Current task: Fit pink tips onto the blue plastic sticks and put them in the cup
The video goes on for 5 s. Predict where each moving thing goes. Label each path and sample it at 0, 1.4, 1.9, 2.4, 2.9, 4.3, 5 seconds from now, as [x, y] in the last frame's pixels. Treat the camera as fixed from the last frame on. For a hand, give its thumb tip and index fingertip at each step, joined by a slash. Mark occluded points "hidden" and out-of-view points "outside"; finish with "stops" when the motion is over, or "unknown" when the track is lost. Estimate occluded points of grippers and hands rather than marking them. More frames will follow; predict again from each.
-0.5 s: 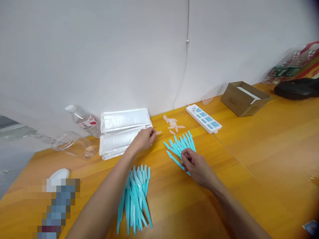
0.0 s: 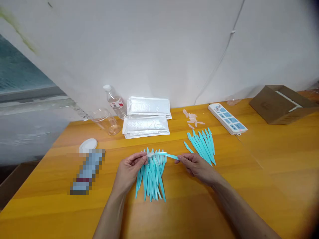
blue plastic stick: [191, 151] [192, 152] [191, 151] [190, 153] [172, 169] [172, 164] [172, 164]
pale pink tip: hidden hidden [186, 117] [183, 125] [151, 162] [158, 164] [151, 161]
left hand: [147, 157]/[147, 154] [150, 156]/[150, 154] [186, 119]/[188, 119] [185, 128]/[185, 125] [149, 161]/[147, 156] [156, 163]/[154, 162] [151, 162]/[150, 157]
right hand: [179, 156]/[176, 164] [194, 154]/[196, 157] [196, 151]/[194, 157] [193, 153]/[194, 159] [173, 171]/[173, 176] [176, 167]/[172, 165] [176, 167]/[173, 169]

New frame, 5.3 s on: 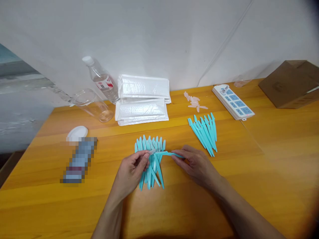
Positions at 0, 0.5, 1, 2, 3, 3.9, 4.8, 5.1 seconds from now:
blue plastic stick: [169, 154] [168, 157] [158, 166] hidden hidden hidden hidden hidden
pale pink tip: [153, 152] [155, 158] [146, 155] hidden hidden hidden hidden hidden
blue plastic stick: hidden hidden hidden [199, 131] [169, 153] [151, 172] hidden hidden
pale pink tip: hidden hidden hidden [191, 102] [151, 154] [142, 152] hidden hidden
blue plastic stick: hidden hidden hidden [193, 132] [193, 132] [193, 132] [192, 135] [189, 138]
left hand: [150, 156]/[152, 154] [152, 160]/[154, 166] [145, 152]/[146, 152] [191, 106]/[191, 106] [144, 156]/[146, 154] [141, 148]/[141, 146] [187, 105]/[189, 105] [197, 107]/[198, 111]
right hand: [174, 157]/[170, 156] [173, 161]/[169, 158] [171, 162]/[169, 165] [206, 136]/[204, 141] [182, 152]/[178, 155] [163, 178]/[166, 186] [197, 140]/[196, 142] [196, 143]/[194, 144]

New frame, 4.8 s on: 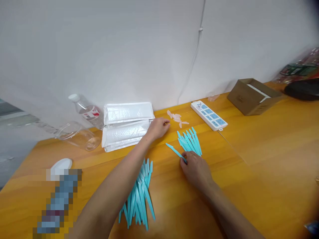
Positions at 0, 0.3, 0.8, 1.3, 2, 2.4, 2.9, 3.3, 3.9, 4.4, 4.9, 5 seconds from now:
blue plastic stick: [177, 153] [175, 157] [171, 161] [158, 174] [155, 185] hidden hidden hidden hidden hidden hidden hidden
pale pink tip: hidden [180, 122] [156, 143] [138, 174] [145, 179] hidden hidden hidden hidden hidden hidden hidden
blue plastic stick: hidden hidden hidden hidden hidden hidden [186, 148] [175, 163] [166, 175] [161, 187] [162, 189] [161, 192]
pale pink tip: hidden hidden hidden hidden hidden hidden hidden hidden [143, 178] [148, 188] [152, 168] [152, 170]
left hand: [169, 124]/[171, 124] [179, 125]/[181, 127] [159, 144]/[160, 141] [133, 176]/[137, 170] [142, 180]/[144, 174] [132, 173]/[134, 167] [156, 138]/[157, 137] unknown
right hand: [183, 158]/[182, 159] [182, 161]/[180, 162] [178, 166]/[181, 170] [170, 172]/[170, 174] [159, 186]/[162, 189] [172, 163]/[176, 166] [190, 154]/[191, 156] [182, 164]/[184, 168] [171, 174]/[173, 180] [162, 188]/[164, 192] [157, 184]/[160, 192] [156, 185]/[160, 195]

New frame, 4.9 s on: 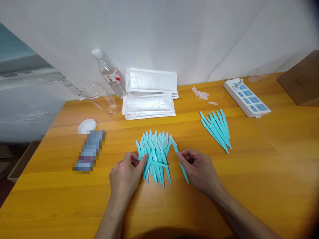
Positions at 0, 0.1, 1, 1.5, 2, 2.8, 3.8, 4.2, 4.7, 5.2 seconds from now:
blue plastic stick: [179, 160] [178, 162] [173, 160] stops
blue plastic stick: hidden hidden [214, 129] [201, 134] [203, 134] [179, 147] [172, 160] hidden hidden hidden
pale pink tip: hidden hidden hidden hidden [196, 88] [159, 144] [161, 152] hidden hidden hidden
left hand: [144, 155]/[136, 162] [145, 156]/[138, 161] [195, 111]/[192, 114] [195, 91]/[197, 92] [194, 98]/[193, 99] [155, 147]/[155, 143] [163, 152]/[161, 148] [172, 140]/[170, 137] [189, 97]/[189, 99] [194, 101]/[194, 100]
right hand: [178, 154]/[179, 161] [176, 154]/[178, 164] [219, 136]/[217, 138] [209, 139]/[206, 142] [208, 136]/[207, 140] [182, 148]/[184, 151] [176, 163]/[179, 169] [207, 144]/[208, 145] [217, 137]/[214, 141] [215, 134]/[215, 139]

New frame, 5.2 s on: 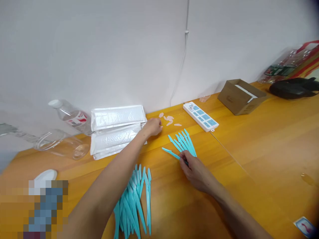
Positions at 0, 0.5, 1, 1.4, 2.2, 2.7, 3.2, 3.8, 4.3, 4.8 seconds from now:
blue plastic stick: [174, 155] [150, 179] [145, 189] [145, 193] [146, 199] hidden hidden hidden hidden hidden
pale pink tip: [161, 126] [127, 180] [123, 191] [123, 199] [142, 177] hidden hidden hidden hidden hidden
blue plastic stick: hidden hidden hidden hidden hidden [175, 147] [172, 153] [174, 159] [131, 181] [133, 176]
pale pink tip: hidden hidden hidden hidden hidden hidden [161, 115] [160, 131] [125, 192] [129, 186]
left hand: [161, 128]/[162, 126] [123, 183]/[125, 178] [120, 195]/[122, 188] [119, 203]/[122, 196] [131, 184]/[132, 177] [157, 121]/[158, 121] [162, 120]/[161, 116] [159, 135]/[158, 137] [125, 194]/[125, 191] [124, 189]/[132, 184]
right hand: [180, 159]/[181, 164] [156, 179]/[158, 186] [150, 190]/[152, 195] [152, 193]/[154, 199] [145, 193]/[153, 207] [178, 150]/[180, 153] [179, 157]/[179, 163] [180, 161]/[181, 166] [130, 190]/[134, 197] [131, 185]/[135, 194]

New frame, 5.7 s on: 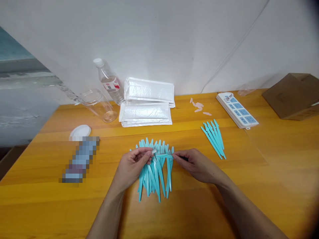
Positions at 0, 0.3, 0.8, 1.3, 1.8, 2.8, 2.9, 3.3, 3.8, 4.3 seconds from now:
blue plastic stick: [170, 156] [171, 156] [171, 177] hidden hidden hidden hidden hidden hidden hidden
pale pink tip: [154, 152] [159, 156] hidden hidden hidden hidden hidden hidden hidden hidden
blue plastic stick: hidden hidden hidden hidden [218, 135] [170, 155] [168, 155] [159, 182] hidden hidden
pale pink tip: hidden hidden hidden hidden [197, 105] [149, 151] [153, 153] [168, 162] hidden hidden
blue plastic stick: hidden hidden hidden hidden [210, 143] [210, 143] [210, 143] [210, 143] [209, 140] [201, 143]
left hand: [152, 153]/[153, 151] [155, 157]/[157, 155] [151, 148]/[147, 142] [183, 120]/[182, 120] [201, 109]/[197, 112] [145, 152]/[147, 150] [149, 154]/[151, 152] [159, 153]/[160, 152] [162, 175]/[158, 181] [188, 105]/[186, 107]
right hand: [174, 156]/[179, 167] [175, 156]/[183, 168] [167, 165]/[173, 179] [212, 144]/[214, 143] [221, 141]/[217, 145] [183, 155]/[178, 157] [183, 156]/[178, 158] [167, 173]/[166, 179] [207, 147]/[211, 145] [210, 148]/[210, 153]

